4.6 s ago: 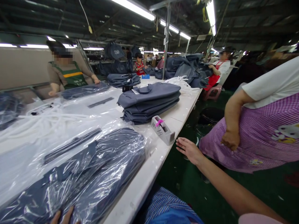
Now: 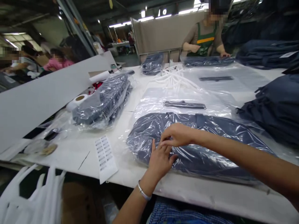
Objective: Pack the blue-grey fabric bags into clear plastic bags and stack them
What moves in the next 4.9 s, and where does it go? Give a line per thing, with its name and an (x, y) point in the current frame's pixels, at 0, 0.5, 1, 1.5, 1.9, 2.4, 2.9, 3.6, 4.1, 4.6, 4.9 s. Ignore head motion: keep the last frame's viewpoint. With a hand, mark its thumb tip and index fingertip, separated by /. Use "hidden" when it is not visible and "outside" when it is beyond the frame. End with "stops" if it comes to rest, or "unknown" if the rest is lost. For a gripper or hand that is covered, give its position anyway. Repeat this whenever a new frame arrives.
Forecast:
blue-grey bag in clear plastic: (196, 144) (196, 144) (196, 144) (196, 144) (196, 144) (196, 141) (219, 122) (189, 151) (201, 149) (200, 143) (200, 143)
left hand: (177, 155)/(174, 143) (177, 156)/(173, 143) (177, 155)/(173, 143) (165, 148)/(167, 140) (156, 144)/(155, 134) (172, 155)/(185, 142) (175, 134)/(188, 116) (165, 147)/(168, 145) (180, 180)/(181, 184) (104, 173)/(89, 173) (102, 177)/(88, 175)
right hand: (163, 144)/(163, 144) (148, 140)/(150, 137) (147, 139)/(151, 131) (174, 150)/(175, 157) (212, 178)/(204, 177) (201, 172)/(203, 167) (208, 125)/(201, 120) (208, 101)/(205, 105) (175, 116)/(171, 114) (115, 165)/(116, 158) (108, 165)/(111, 166)

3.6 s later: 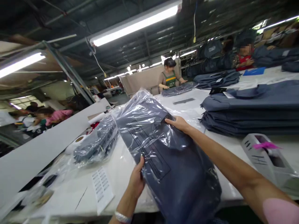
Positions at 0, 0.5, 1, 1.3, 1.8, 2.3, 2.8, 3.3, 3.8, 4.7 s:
blue-grey bag in clear plastic: (166, 159) (177, 157) (172, 153) stops
sheet of barcode labels: (102, 188) (102, 188) (102, 188) (102, 190) (108, 187) (109, 185) (111, 184) (111, 184) (111, 185) (111, 177)
left hand: (145, 158)/(149, 157) (160, 182)/(165, 188) (102, 207)/(85, 213) (99, 210)/(85, 214) (102, 210)/(91, 207) (108, 198)/(101, 190) (109, 198)/(102, 189) (108, 198)/(102, 192) (106, 198)/(100, 196) (115, 180)/(107, 174)
right hand: (165, 121)/(167, 123) (153, 136)/(151, 134) (111, 194)/(112, 188) (105, 195)/(107, 197) (108, 200)/(108, 197) (108, 195)/(109, 195) (109, 194)/(110, 193) (109, 196)/(110, 194) (110, 196)/(111, 194) (123, 179)/(124, 174)

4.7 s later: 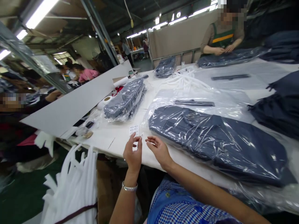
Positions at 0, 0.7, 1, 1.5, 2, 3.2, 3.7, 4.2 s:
blue-grey bag in clear plastic: (210, 138) (210, 138) (210, 138) (210, 138) (210, 138) (211, 134) (213, 135) (184, 110)
small barcode sticker: (142, 138) (194, 133) (200, 122) (194, 122) (193, 125) (194, 122) (198, 128) (178, 100)
left hand: (140, 140)/(134, 133) (188, 133)/(190, 124) (198, 118)/(195, 112) (192, 120)/(192, 111) (190, 122)/(192, 114) (168, 115)/(166, 107) (161, 116)/(159, 122) (131, 128)/(132, 128)
right hand: (148, 142)/(148, 138) (198, 133)/(197, 136) (204, 123)/(204, 124) (200, 123)/(198, 118) (198, 125)/(195, 120) (231, 162)/(232, 171) unknown

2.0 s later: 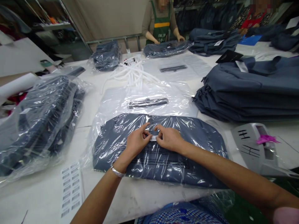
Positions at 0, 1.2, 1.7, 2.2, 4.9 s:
blue-grey bag in clear plastic: (159, 148) (174, 152) (174, 142) (136, 135) outside
small barcode sticker: (154, 138) (154, 140) (160, 138) (120, 124) hidden
left hand: (150, 136)/(150, 123) (120, 135)/(114, 123) (108, 144)/(111, 147) (36, 211)/(48, 196) unknown
right hand: (159, 138)/(155, 131) (199, 188)/(201, 195) unknown

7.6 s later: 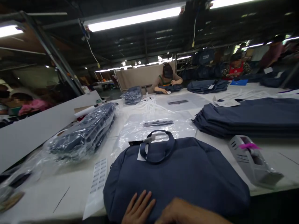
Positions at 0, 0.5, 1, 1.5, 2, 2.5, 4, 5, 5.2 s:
blue-grey fabric bag with hang tags: (173, 179) (174, 177) (174, 175) (176, 177) (175, 178) (179, 178) (178, 178) (177, 179) (177, 181)
left hand: (144, 211)/(155, 201) (133, 176)/(139, 167) (142, 146)/(151, 142) (141, 144)/(153, 141) (141, 142)/(142, 140) (137, 144)/(138, 141) (141, 147)/(139, 144) (143, 156)/(138, 148) (143, 157)/(139, 149)
right hand: (156, 209)/(150, 202) (162, 153)/(160, 150) (168, 142)/(167, 139) (169, 140)/(168, 138) (170, 139)/(169, 137) (168, 143)/(166, 138) (153, 148)/(150, 146) (163, 153)/(160, 145) (167, 158)/(164, 156)

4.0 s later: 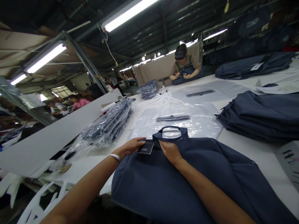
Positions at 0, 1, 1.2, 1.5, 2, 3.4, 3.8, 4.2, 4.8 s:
blue-grey fabric bag with hang tags: (187, 182) (186, 183) (186, 185) (185, 185) (186, 181) (176, 174) (239, 155) (119, 58) (182, 183)
left hand: (148, 143)/(148, 139) (150, 151)/(148, 143) (151, 152)/(148, 143) (151, 153)/(149, 143) (150, 152)/(151, 144) (177, 189)/(177, 175) (195, 209)/(185, 162) unknown
right hand: (161, 144)/(158, 142) (169, 152)/(167, 143) (176, 157)/(172, 154) (167, 177)/(165, 178) (165, 185)/(160, 175) (191, 204)/(183, 191) (209, 192)/(207, 168) (167, 178)/(159, 152) (152, 221)/(145, 194)

